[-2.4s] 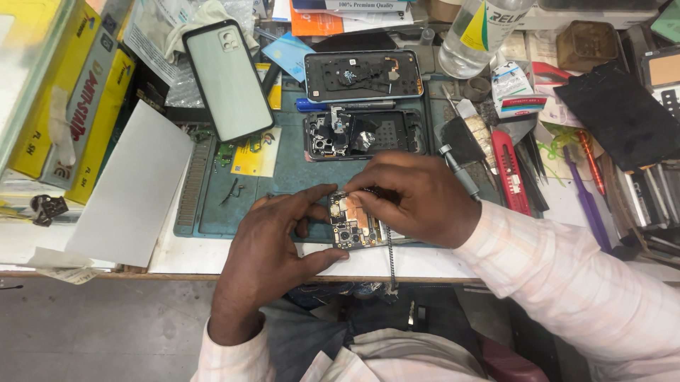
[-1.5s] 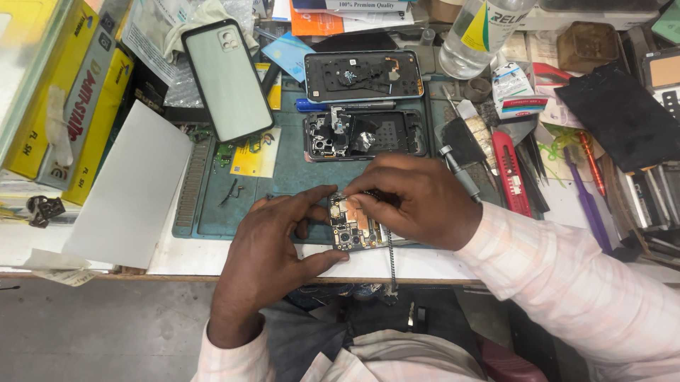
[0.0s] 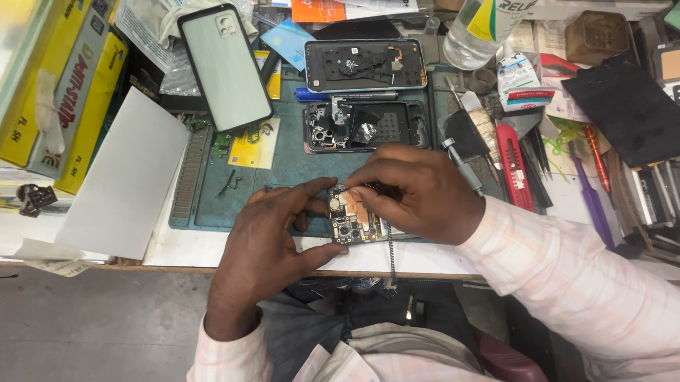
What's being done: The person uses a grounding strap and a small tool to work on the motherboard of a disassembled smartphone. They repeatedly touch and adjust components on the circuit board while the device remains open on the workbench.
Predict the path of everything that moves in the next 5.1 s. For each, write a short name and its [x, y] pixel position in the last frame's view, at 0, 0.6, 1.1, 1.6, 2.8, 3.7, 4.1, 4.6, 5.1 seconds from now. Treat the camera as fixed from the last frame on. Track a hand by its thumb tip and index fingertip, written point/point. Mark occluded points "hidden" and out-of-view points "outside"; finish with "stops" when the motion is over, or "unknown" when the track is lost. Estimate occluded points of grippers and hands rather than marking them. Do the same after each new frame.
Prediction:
black-and-white braided cord: [390, 244] [391, 249] [391, 249] [391, 249] [387, 252] [385, 255] [397, 248] [404, 228] [405, 220]
left hand: [341, 256]/[330, 180] [342, 258]/[331, 182] [343, 258]/[331, 180] [341, 257]/[330, 181] [339, 257]/[328, 179] [337, 261]/[327, 182] [347, 251]/[332, 174] [336, 248]/[319, 174] [335, 247]/[317, 173]
right hand: [358, 196]/[352, 186] [356, 211]/[354, 198] [358, 208]/[355, 196] [356, 211]/[352, 199] [360, 217]/[348, 204] [358, 221]/[348, 208] [374, 210]/[359, 193] [380, 191]/[367, 180] [384, 183]/[370, 169]

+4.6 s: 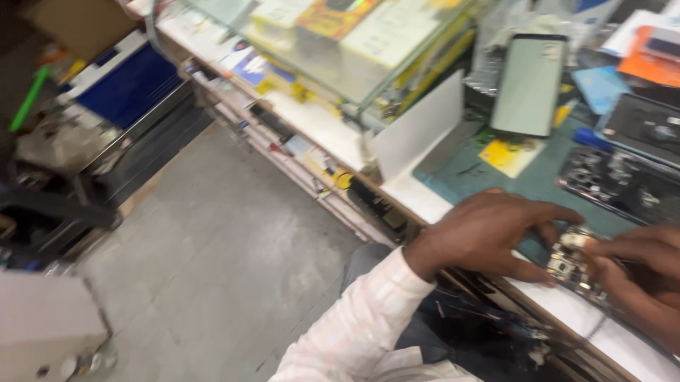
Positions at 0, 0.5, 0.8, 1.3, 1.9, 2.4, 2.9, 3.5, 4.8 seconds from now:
left hand: [552, 285]/[587, 216] [551, 283]/[584, 214] [549, 283]/[584, 215] [547, 286]/[583, 217] [548, 286]/[584, 216] [544, 284]/[578, 216] [531, 283]/[569, 218] [542, 287]/[579, 220] [538, 289]/[577, 222]

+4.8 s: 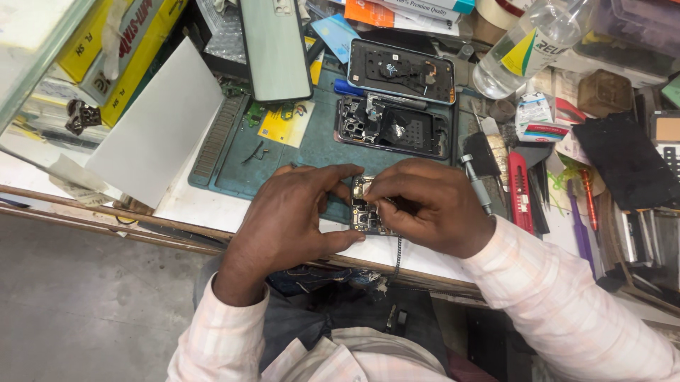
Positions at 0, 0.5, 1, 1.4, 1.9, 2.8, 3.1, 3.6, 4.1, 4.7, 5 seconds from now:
right hand: [381, 206]/[372, 195] [379, 206]/[370, 196] [395, 193]/[389, 181] [398, 192]/[391, 180] [393, 197]/[385, 184] [387, 205]/[378, 195] stops

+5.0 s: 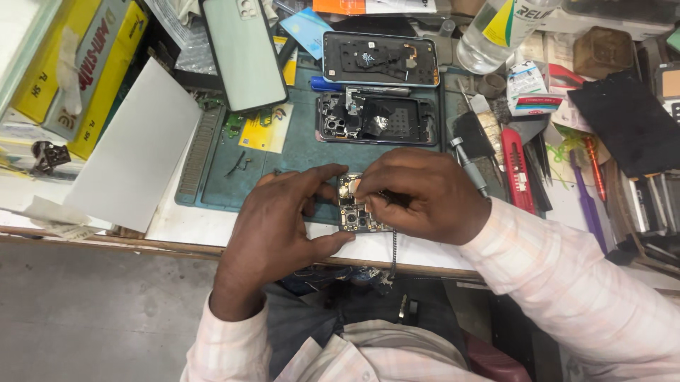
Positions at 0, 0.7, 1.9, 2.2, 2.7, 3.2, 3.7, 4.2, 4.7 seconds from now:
black-and-white braided cord: [394, 240] [413, 221] [435, 214] [422, 220] [421, 228] stops
right hand: [371, 203]/[362, 194] [403, 171]/[396, 157] [417, 157]/[410, 149] [398, 180]/[389, 171] [394, 182]/[385, 173] [393, 187]/[383, 178] [392, 183]/[386, 175] [392, 178]/[382, 168] [394, 175]/[384, 164]

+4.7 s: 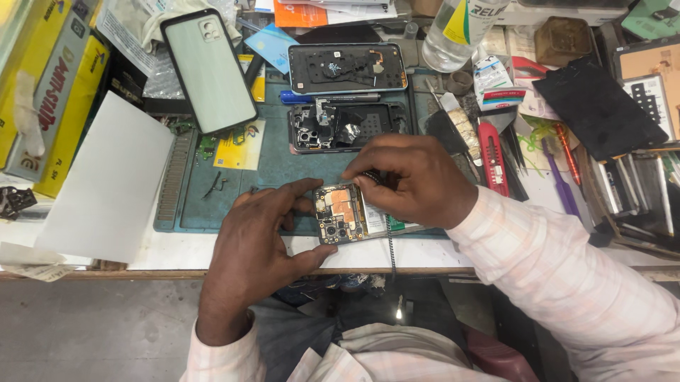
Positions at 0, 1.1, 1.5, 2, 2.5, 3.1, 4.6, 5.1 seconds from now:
black-and-white braided cord: [389, 235] [390, 234] [390, 234] [389, 236] [388, 237] [382, 238] [379, 247] [378, 249]
right hand: [362, 185]/[351, 175] [360, 182]/[354, 171] [362, 185]/[352, 177] [360, 186]/[348, 177] [357, 186]/[346, 176] [349, 192]/[335, 179] [343, 204]/[332, 198] [345, 205]/[333, 197]

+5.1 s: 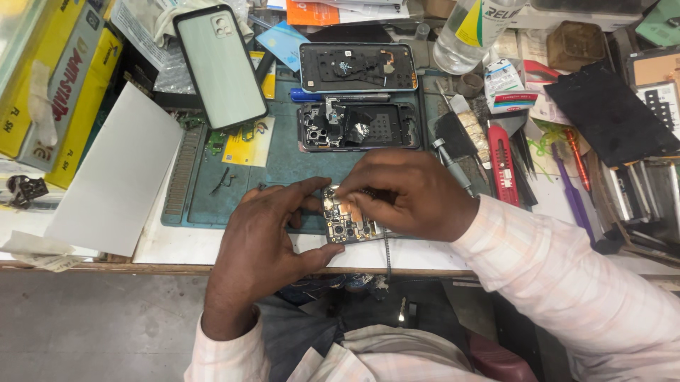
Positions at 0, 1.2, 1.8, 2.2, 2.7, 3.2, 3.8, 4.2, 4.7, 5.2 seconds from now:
right hand: [355, 201]/[344, 193] [355, 207]/[342, 201] [360, 212]/[352, 206] [361, 221]/[353, 213] stops

